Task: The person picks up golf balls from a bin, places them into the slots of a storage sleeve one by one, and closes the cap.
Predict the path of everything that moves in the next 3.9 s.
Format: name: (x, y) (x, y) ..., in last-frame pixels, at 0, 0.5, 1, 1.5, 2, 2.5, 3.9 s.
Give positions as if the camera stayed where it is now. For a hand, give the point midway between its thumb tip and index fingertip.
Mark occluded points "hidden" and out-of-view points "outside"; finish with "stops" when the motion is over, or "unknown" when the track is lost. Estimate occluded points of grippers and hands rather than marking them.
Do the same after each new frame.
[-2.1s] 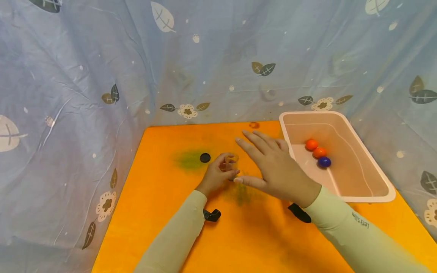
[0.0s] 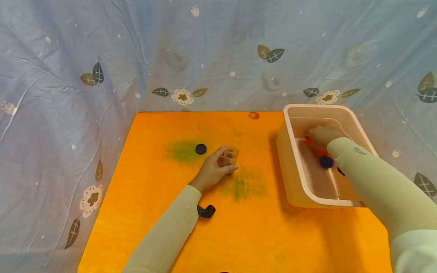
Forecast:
orange golf ball: (309, 141) (310, 123) (314, 98) (269, 103) (234, 138) (232, 150) (230, 168)
right hand: (312, 142) (311, 124) (311, 98) (268, 103) (232, 138) (232, 151) (296, 58)

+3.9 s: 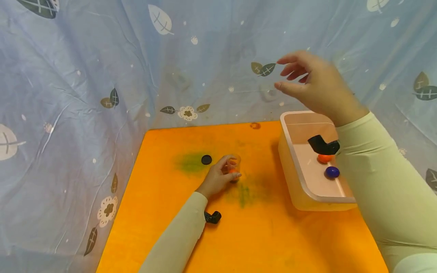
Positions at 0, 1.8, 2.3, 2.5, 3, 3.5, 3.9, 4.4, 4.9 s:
orange golf ball: (324, 158) hidden (295, 112) (281, 103) (239, 121) (232, 152) (232, 156) (233, 168) (233, 168)

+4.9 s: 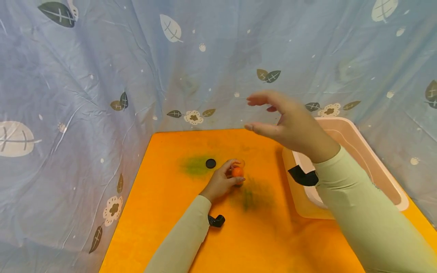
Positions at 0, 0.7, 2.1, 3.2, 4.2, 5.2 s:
blue golf ball: (335, 180) (335, 180) (329, 180) (290, 122) (239, 158) (237, 166)
right hand: (249, 114) (302, 138) (334, 177) (290, 126) (239, 158) (241, 158)

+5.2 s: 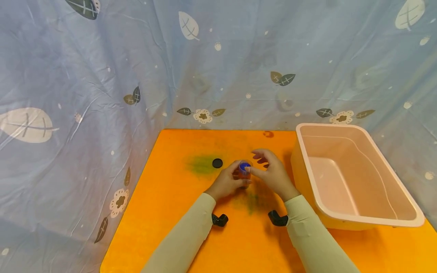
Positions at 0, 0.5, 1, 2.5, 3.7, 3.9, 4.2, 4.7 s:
black round cap: (217, 163) (217, 163) (218, 162) (244, 153) (247, 165) stops
left hand: (251, 173) (229, 165) (222, 158) (244, 155) (248, 169) (249, 169) (243, 156) (246, 162)
right hand: (250, 160) (245, 168) (243, 172) (243, 174) (242, 174) (243, 174) (252, 161) (250, 164)

